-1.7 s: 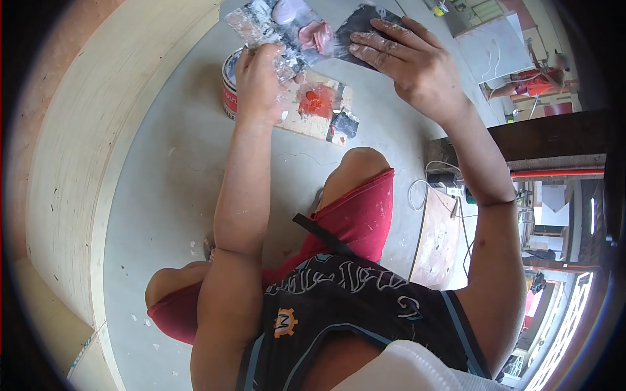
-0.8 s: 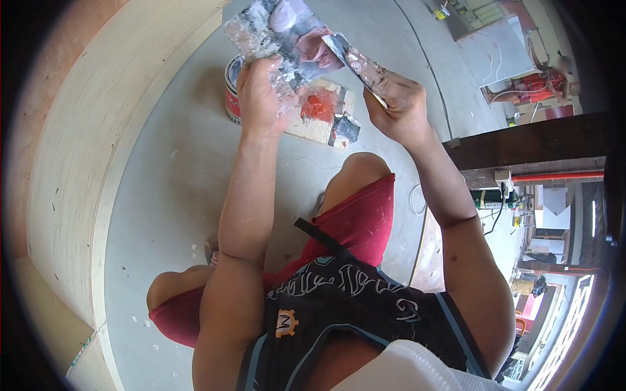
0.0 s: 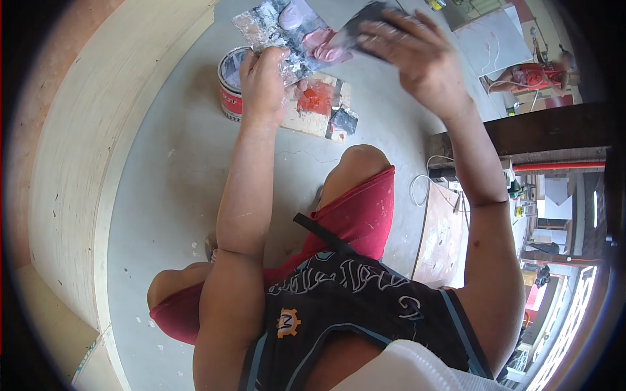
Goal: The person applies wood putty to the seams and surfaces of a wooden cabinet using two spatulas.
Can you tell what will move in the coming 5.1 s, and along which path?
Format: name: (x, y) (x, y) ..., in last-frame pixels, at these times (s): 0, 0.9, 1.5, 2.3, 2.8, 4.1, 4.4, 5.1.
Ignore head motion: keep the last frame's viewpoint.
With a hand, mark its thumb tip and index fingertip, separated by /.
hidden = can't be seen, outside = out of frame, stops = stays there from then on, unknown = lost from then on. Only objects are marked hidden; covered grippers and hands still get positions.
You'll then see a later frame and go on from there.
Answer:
wide putty-crusted metal spatula: (291, 35) (276, 31) (277, 45) (266, 30) (279, 33) (260, 14) (243, 16) hidden
dark metal spatula with wooden grip: (368, 31) (373, 38) (324, 60) (355, 45) (370, 6) (358, 11) (329, 37) (581, 289)
left hand: (280, 47)/(285, 38) (268, 46)/(272, 34) (275, 57)/(278, 48) (262, 48)/(259, 35) (275, 66)/(265, 50) (247, 35)/(247, 21) (228, 41)/(231, 26) unknown
right hand: (412, 46)/(375, 32) (401, 53)/(378, 32) (356, 69)/(332, 62) (367, 62)/(344, 51) (385, 39)/(358, 22) (377, 36)/(354, 10) (335, 59)/(319, 33) unknown

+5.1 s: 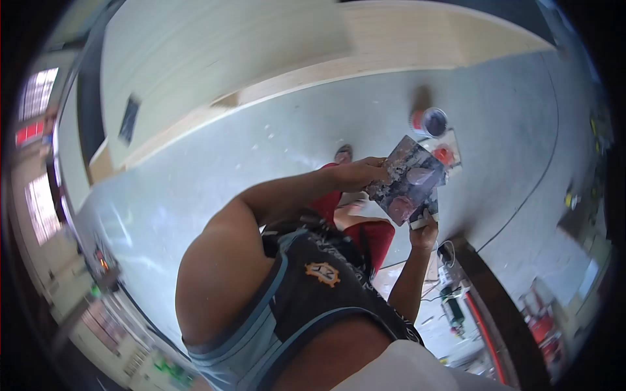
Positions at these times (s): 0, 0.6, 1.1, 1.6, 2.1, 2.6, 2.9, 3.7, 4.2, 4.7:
wide putty-crusted metal spatula: (406, 180) (164, 193) (148, 170) (152, 159) (145, 162) (158, 153) (164, 153) (169, 153) (149, 161) (149, 163)
dark metal spatula with wooden grip: (424, 210) (266, 190) (174, 167) (166, 167) (155, 171) (141, 169) (130, 171) (136, 158) (156, 170) (165, 171)
left hand: (385, 184)/(395, 177) (155, 204)/(165, 191) (142, 179)/(148, 171) (150, 165)/(151, 158) (147, 167)/(147, 162) (157, 158)/(158, 153) (163, 158)/(164, 154) (167, 157)/(169, 154) (150, 167)/(150, 161) (151, 168)/(149, 162)
right hand: (424, 213)/(429, 202) (270, 196)/(272, 185) (176, 169)/(175, 160) (169, 166)/(163, 166) (167, 174)/(157, 175) (145, 172)/(140, 170) (139, 173)/(129, 176) (147, 158)/(136, 162) (163, 172)/(155, 173) (173, 175)/(163, 174)

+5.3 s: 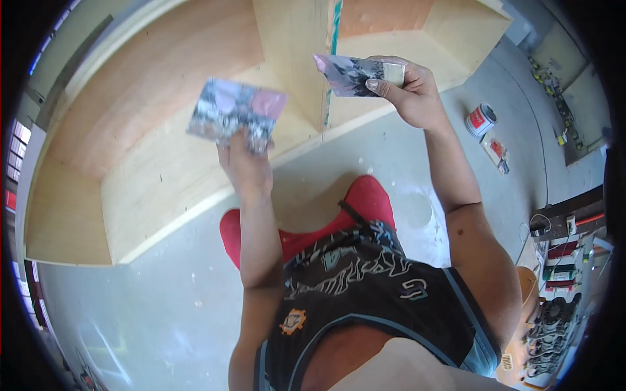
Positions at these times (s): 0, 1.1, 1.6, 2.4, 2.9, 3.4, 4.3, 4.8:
wide putty-crusted metal spatula: (237, 113) (234, 143) (245, 141) (254, 147) (259, 146) (271, 141) (279, 127) (279, 130)
dark metal spatula with wooden grip: (355, 75) outside outside outside outside outside outside outside
left hand: (246, 129)/(237, 117) (237, 159)/(231, 150) (246, 155)/(242, 146) (254, 159)/(251, 152) (258, 159)/(255, 150) (270, 155)/(266, 145) (274, 144)/(271, 132) (275, 147)/(273, 132)
right hand: (371, 87)/(361, 71) outside outside outside (402, 18)/outside outside outside (397, 2)/outside

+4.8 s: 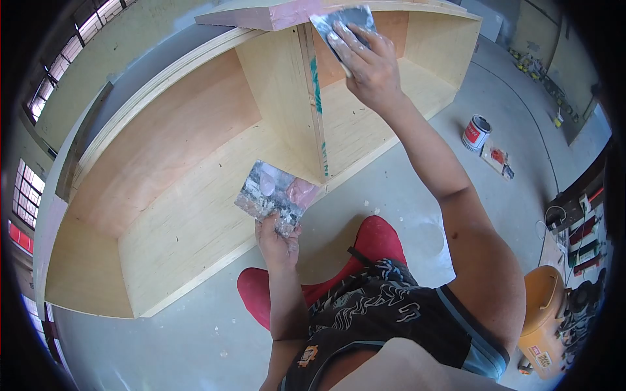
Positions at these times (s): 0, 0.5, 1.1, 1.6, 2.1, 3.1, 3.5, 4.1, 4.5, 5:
wide putty-crusted metal spatula: (276, 196) (281, 194) (282, 195) (275, 170) (262, 167) (250, 194) (254, 196) (264, 197) (269, 195) (271, 197)
dark metal spatula with wooden grip: (344, 32) (343, 27) (332, 25) (318, 163) (329, 157) (341, 17) (369, 24) (366, 32) (382, 11) (392, 20)
left hand: (274, 213)/(271, 199) (279, 211)/(275, 198) (279, 210)/(275, 198) (273, 190)/(270, 178) (271, 184)/(263, 172) (249, 207)/(247, 202) (252, 208)/(251, 203) (260, 208)/(261, 203) (265, 208)/(265, 203) (269, 209)/(268, 203)
right hand: (356, 56)/(336, 37) (354, 52)/(336, 33) (340, 56)/(324, 37) (343, 172)/(323, 159) (362, 167)/(335, 166) (356, 43)/(339, 23) (384, 52)/(369, 29) (379, 58)/(367, 36) (391, 34)/(383, 15) (397, 45)/(391, 26)

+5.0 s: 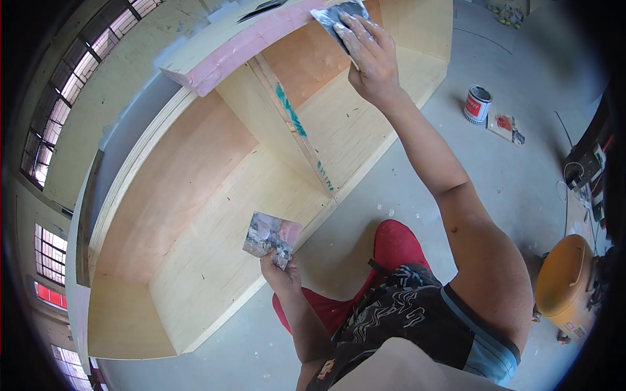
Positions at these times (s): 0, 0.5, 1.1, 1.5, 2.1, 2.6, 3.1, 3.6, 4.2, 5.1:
wide putty-crusted metal spatula: (272, 239) (279, 237) (284, 238) (285, 241) (284, 229) (276, 215) (269, 249) (294, 271) stops
dark metal spatula with wooden grip: (340, 23) (328, 43) (319, 24) (349, 21) (342, 106) (325, 203) (365, 126) (349, 16) (353, 35) (372, 18)
left hand: (273, 251)/(271, 244) (277, 250)/(277, 243) (283, 251)/(282, 245) (284, 254)/(285, 248) (286, 246)/(281, 235) (288, 232)/(280, 223) (268, 262)/(266, 254) (291, 277)/(293, 274) (293, 277)/(296, 273) (295, 276)/(299, 272)
right hand: (357, 50)/(340, 33) (348, 67)/(331, 49) (335, 52)/(318, 36) (362, 47)/(348, 27) (358, 124)/(342, 106) (355, 205)/(329, 214) (376, 132)/(370, 113) (370, 38)/(351, 20) (370, 55)/(354, 42) (384, 40)/(373, 24)

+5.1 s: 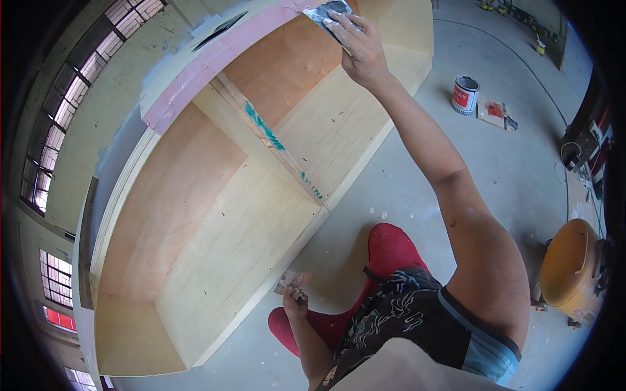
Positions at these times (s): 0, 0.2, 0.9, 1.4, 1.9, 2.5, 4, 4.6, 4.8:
wide putty-crusted metal spatula: (292, 284) (292, 285) (294, 283) (296, 281) (296, 281) (297, 281) (253, 240) (252, 240) (250, 235)
dark metal spatula with wooden grip: (329, 19) (328, 17) (337, 25) (321, 24) (329, 11) (316, 12) (298, 201) (294, 202) (306, 187)
left hand: (289, 289)/(293, 285) (289, 289)/(293, 284) (291, 289)/(295, 283) (293, 287)/(297, 280) (294, 286)/(298, 278) (293, 287)/(297, 280) (269, 257)/(257, 243) (260, 256)/(251, 243) (266, 254)/(253, 242)
right hand: (347, 40)/(329, 25) (345, 36)/(329, 20) (352, 45)/(337, 29) (346, 40)/(327, 25) (347, 25)/(329, 9) (338, 29)/(320, 13) (315, 204)/(301, 190) (313, 200)/(292, 202) (329, 191)/(304, 195)

